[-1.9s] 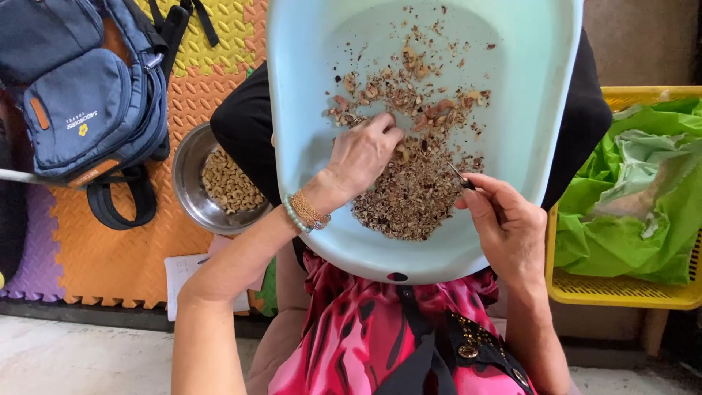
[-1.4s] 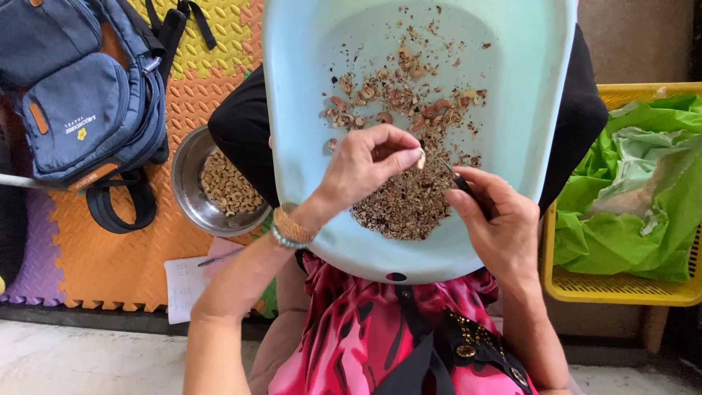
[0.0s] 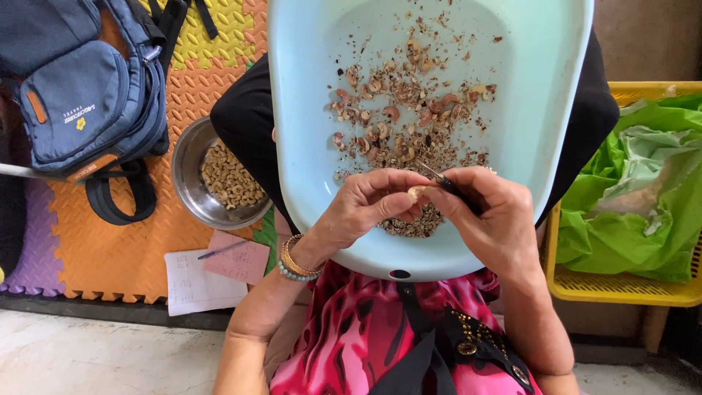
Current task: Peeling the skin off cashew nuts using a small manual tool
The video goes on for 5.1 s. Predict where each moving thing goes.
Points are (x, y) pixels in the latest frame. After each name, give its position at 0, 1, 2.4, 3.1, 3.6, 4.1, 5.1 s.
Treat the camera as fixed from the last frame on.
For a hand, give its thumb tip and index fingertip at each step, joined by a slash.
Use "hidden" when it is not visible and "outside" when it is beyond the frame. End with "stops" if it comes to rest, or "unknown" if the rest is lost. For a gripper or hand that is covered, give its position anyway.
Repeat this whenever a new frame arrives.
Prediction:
small black-handled peeling knife: (454, 189) (449, 197) (439, 224) (438, 223) (435, 225) (436, 226) (431, 218)
cashew nut: (418, 193) (416, 193) (407, 211) (401, 207) (400, 211) stops
left hand: (408, 200)/(423, 181) (411, 208)/(418, 181) (409, 225)/(418, 196) (403, 223)/(413, 190) (404, 226)/(413, 196) (403, 221)/(410, 191) (399, 224)/(404, 193)
right hand: (433, 187)/(435, 183) (433, 194)/(428, 186) (427, 217)/(411, 213) (429, 221)/(421, 213) (430, 224)/(421, 220) (428, 226)/(423, 217) (426, 219)/(423, 209)

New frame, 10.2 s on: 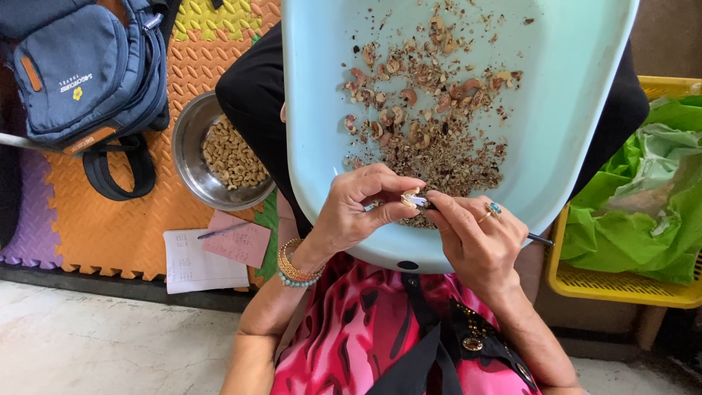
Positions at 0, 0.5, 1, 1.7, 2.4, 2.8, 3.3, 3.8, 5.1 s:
small black-handled peeling knife: (439, 205) (446, 210) (447, 205) (449, 207) (448, 210) (478, 213) (451, 209) (443, 207) (460, 201)
cashew nut: (410, 197) (412, 193) (414, 197) (415, 202) (416, 204) (411, 197) (411, 193) (410, 190) (426, 203)
left hand: (413, 212)/(417, 180) (412, 207)/(422, 177) (411, 210)/(426, 178) (412, 213)/(427, 183) (413, 215)/(431, 188) (408, 208)/(426, 181) (410, 206)/(421, 176) (412, 205)/(416, 175) (430, 210)/(432, 191)
right hand: (434, 205)/(432, 194) (444, 210)/(438, 201) (445, 205)/(437, 199) (446, 208)/(436, 202) (445, 206)/(430, 209) (451, 216)/(454, 191) (446, 212)/(438, 194) (443, 208)/(435, 195) (443, 200)/(439, 190)

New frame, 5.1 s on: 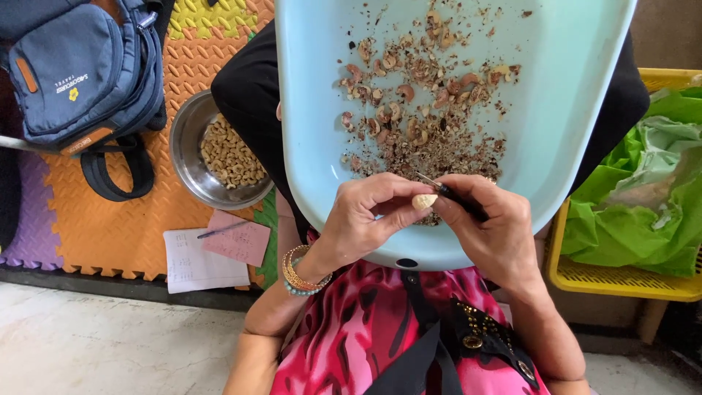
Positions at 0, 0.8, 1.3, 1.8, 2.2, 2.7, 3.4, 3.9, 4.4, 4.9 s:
small black-handled peeling knife: (458, 199) (457, 192) (447, 194) (450, 194) (502, 190) (499, 188) (486, 183) (466, 188) (465, 194) (451, 200)
cashew nut: (423, 201) (424, 204) (423, 204) (424, 205) (232, 161) hidden hidden hidden hidden hidden
cashew nut: hidden hidden hidden hidden hidden hidden (421, 131) (432, 197) (429, 187) (429, 186)
left hand: (428, 208)/(430, 189) (421, 208)/(429, 189) (427, 213)/(428, 189) (432, 216)/(427, 196) (239, 164)/(230, 154) (346, 134)/(351, 122) (415, 138)/(425, 126) (432, 213)/(439, 183) (418, 196)/(426, 174) (419, 194)/(429, 173)
right hand: (441, 198)/(437, 188) (442, 200)/(441, 189) (438, 205)/(432, 203) (439, 205)/(434, 204) (489, 194)/(477, 186) (488, 195)/(476, 186) (473, 194)/(467, 182) (448, 189)/(445, 182) (467, 197)/(452, 183) (450, 204)/(440, 190)

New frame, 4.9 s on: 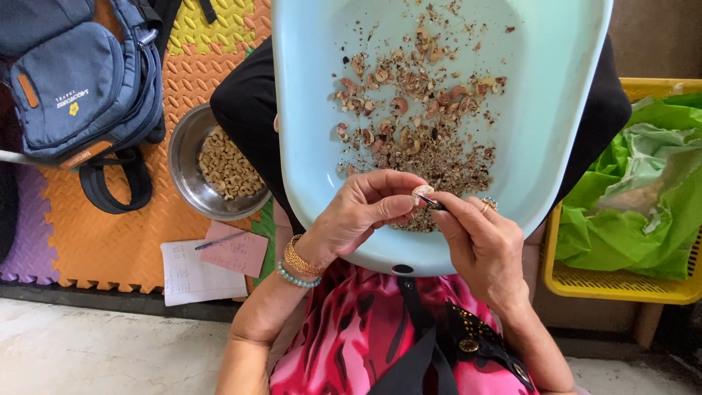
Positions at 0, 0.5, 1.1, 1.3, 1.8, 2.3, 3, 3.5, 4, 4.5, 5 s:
small black-handled peeling knife: (442, 206) (442, 205) (436, 211) (439, 218) (438, 222) (434, 225) (448, 216) (448, 209) (453, 209) (449, 209) (453, 213)
cashew nut: (421, 193) (420, 197) (414, 201) (411, 198) (412, 205) (411, 214) (415, 210) (415, 206) (419, 205) (422, 201) (420, 209)
left hand: (412, 201)/(421, 181) (411, 207)/(422, 185) (414, 215)/(422, 184) (412, 211)/(420, 181) (413, 215)/(419, 187) (410, 224)/(417, 197) (409, 223)/(413, 199) (408, 214)/(415, 198) (408, 209)/(413, 194) (409, 207)/(414, 189) (413, 208)/(419, 198)
right hand: (442, 210)/(431, 197) (444, 208)/(429, 194) (437, 214)/(426, 199) (441, 222)/(429, 207) (439, 225)/(429, 210) (434, 224)/(422, 209) (421, 207)/(417, 199) (431, 201)/(426, 199) (431, 206)/(426, 204) (429, 208)/(425, 198) (433, 209)/(429, 208)

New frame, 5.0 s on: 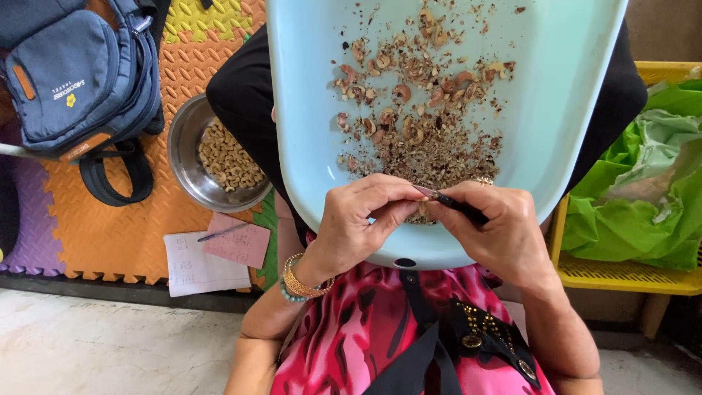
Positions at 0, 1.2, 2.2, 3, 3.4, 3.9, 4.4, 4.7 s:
small black-handled peeling knife: (458, 206) (444, 204) (439, 206) (438, 200) (442, 201) (448, 197) (436, 206) (434, 200)
cashew nut: (423, 202) (407, 187) (409, 189) (408, 190) (404, 192) (402, 194) (403, 185) (402, 186)
left hand: (417, 201)/(422, 191) (402, 191)/(405, 170) (405, 199)/(406, 174) (407, 201)/(409, 177) (402, 200)/(405, 182) (398, 196)/(403, 177) (398, 185)/(398, 172) (399, 188)/(397, 175)
right hand: (437, 202)/(433, 201) (440, 209)/(432, 194) (440, 206)/(437, 195) (442, 197)/(436, 186) (446, 195)/(431, 185) (447, 197)/(441, 185) (438, 206)/(430, 196) (436, 201)/(429, 192)

